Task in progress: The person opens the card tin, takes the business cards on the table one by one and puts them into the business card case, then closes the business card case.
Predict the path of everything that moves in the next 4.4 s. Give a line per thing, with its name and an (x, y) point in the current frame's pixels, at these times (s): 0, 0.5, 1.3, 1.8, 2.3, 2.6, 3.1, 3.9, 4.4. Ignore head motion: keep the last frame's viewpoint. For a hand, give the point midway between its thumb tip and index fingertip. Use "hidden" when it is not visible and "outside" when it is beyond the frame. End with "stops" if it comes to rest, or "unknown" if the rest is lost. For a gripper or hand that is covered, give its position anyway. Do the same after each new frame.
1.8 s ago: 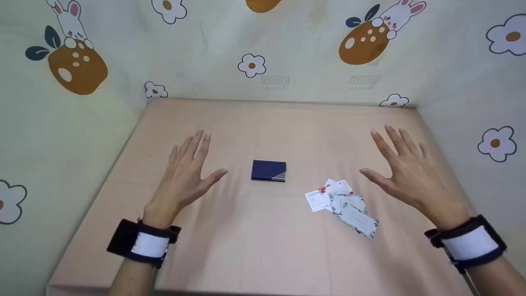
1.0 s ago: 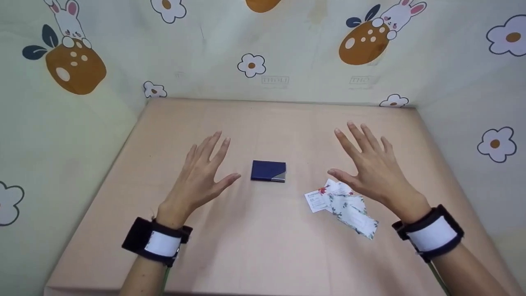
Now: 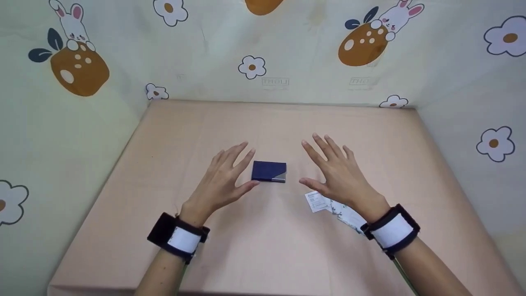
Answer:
left hand: (252, 170) (260, 179) (264, 182) (266, 182) (269, 182) (267, 182) (267, 181) (264, 178) (258, 178)
right hand: (299, 164) (284, 171) (276, 177) (273, 177) (270, 178) stops

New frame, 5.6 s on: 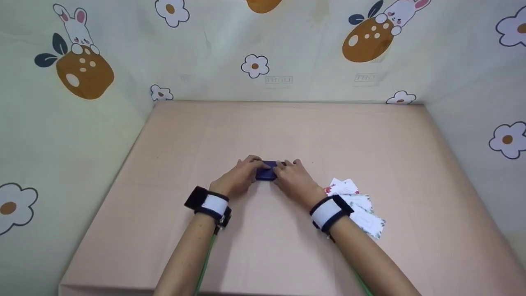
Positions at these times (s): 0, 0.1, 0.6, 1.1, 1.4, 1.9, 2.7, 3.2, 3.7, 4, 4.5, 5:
left hand: (258, 174) (258, 173) (258, 173) (258, 173) (258, 172) (263, 171) (263, 158) (262, 155) (263, 155) stops
right hand: (271, 178) (272, 177) (274, 176) (275, 175) (274, 174) (273, 167) (275, 156) (282, 151) (281, 157) (282, 157) (283, 159) (285, 163)

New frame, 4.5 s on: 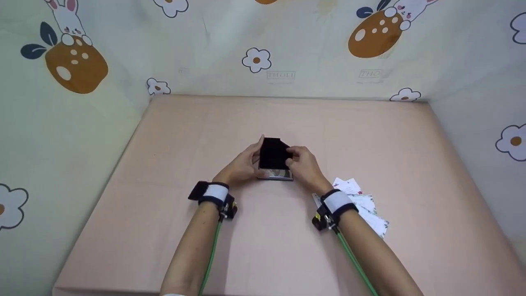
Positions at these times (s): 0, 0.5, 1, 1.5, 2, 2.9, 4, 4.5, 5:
white business card with green leaf border: (374, 222) (374, 222) (374, 222) (374, 222) (374, 222) (366, 221) (366, 223) (364, 222) (357, 211)
right hand: (284, 157) (287, 162) (310, 182) (336, 195) (353, 210) (367, 227) (371, 222) (370, 220) (367, 211)

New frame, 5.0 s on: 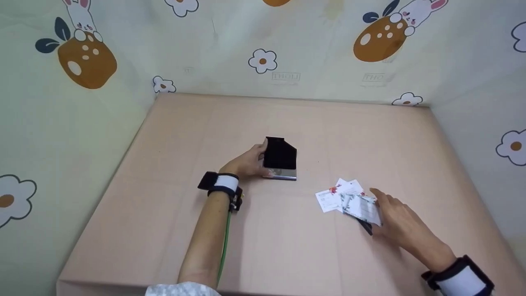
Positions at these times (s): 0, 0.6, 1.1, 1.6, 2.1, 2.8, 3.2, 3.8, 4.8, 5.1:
white business card with green leaf border: (362, 209) (352, 195) (338, 182) (320, 171) (304, 162) (286, 157) (280, 157) stops
right hand: (369, 211) (358, 195) (343, 182) (324, 172) (307, 163) (290, 158) (285, 158) (282, 161) (281, 164) (282, 166)

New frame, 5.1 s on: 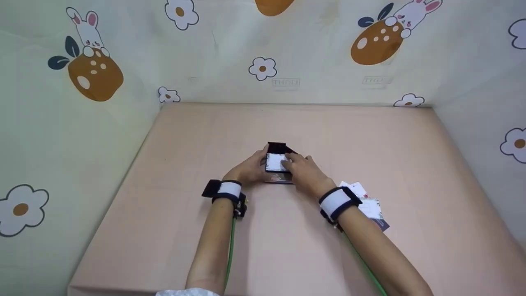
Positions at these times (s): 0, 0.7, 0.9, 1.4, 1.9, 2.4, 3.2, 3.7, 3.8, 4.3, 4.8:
white business card with green leaf border: (370, 209) (370, 209) (370, 209) (370, 209) (370, 209) (370, 209) (370, 209) (370, 209) (370, 209) (370, 209) (359, 216)
right hand: (284, 171) (284, 179) (284, 178) (284, 181) (282, 176) (297, 186) (323, 201) (337, 208) (339, 208) (351, 212) (361, 214)

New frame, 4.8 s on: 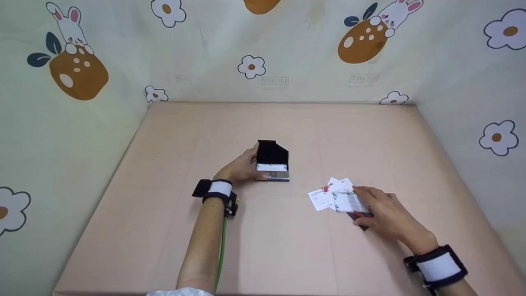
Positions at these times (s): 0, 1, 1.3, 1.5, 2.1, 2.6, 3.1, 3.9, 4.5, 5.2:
white business card with green leaf border: (352, 202) (352, 214) (350, 214) (347, 213) (332, 205) (326, 196) (315, 187) (293, 171) (281, 165) (276, 161)
right hand: (351, 208) (352, 211) (352, 211) (351, 210) (345, 201) (337, 193) (322, 183) (299, 169) (286, 162) (279, 158)

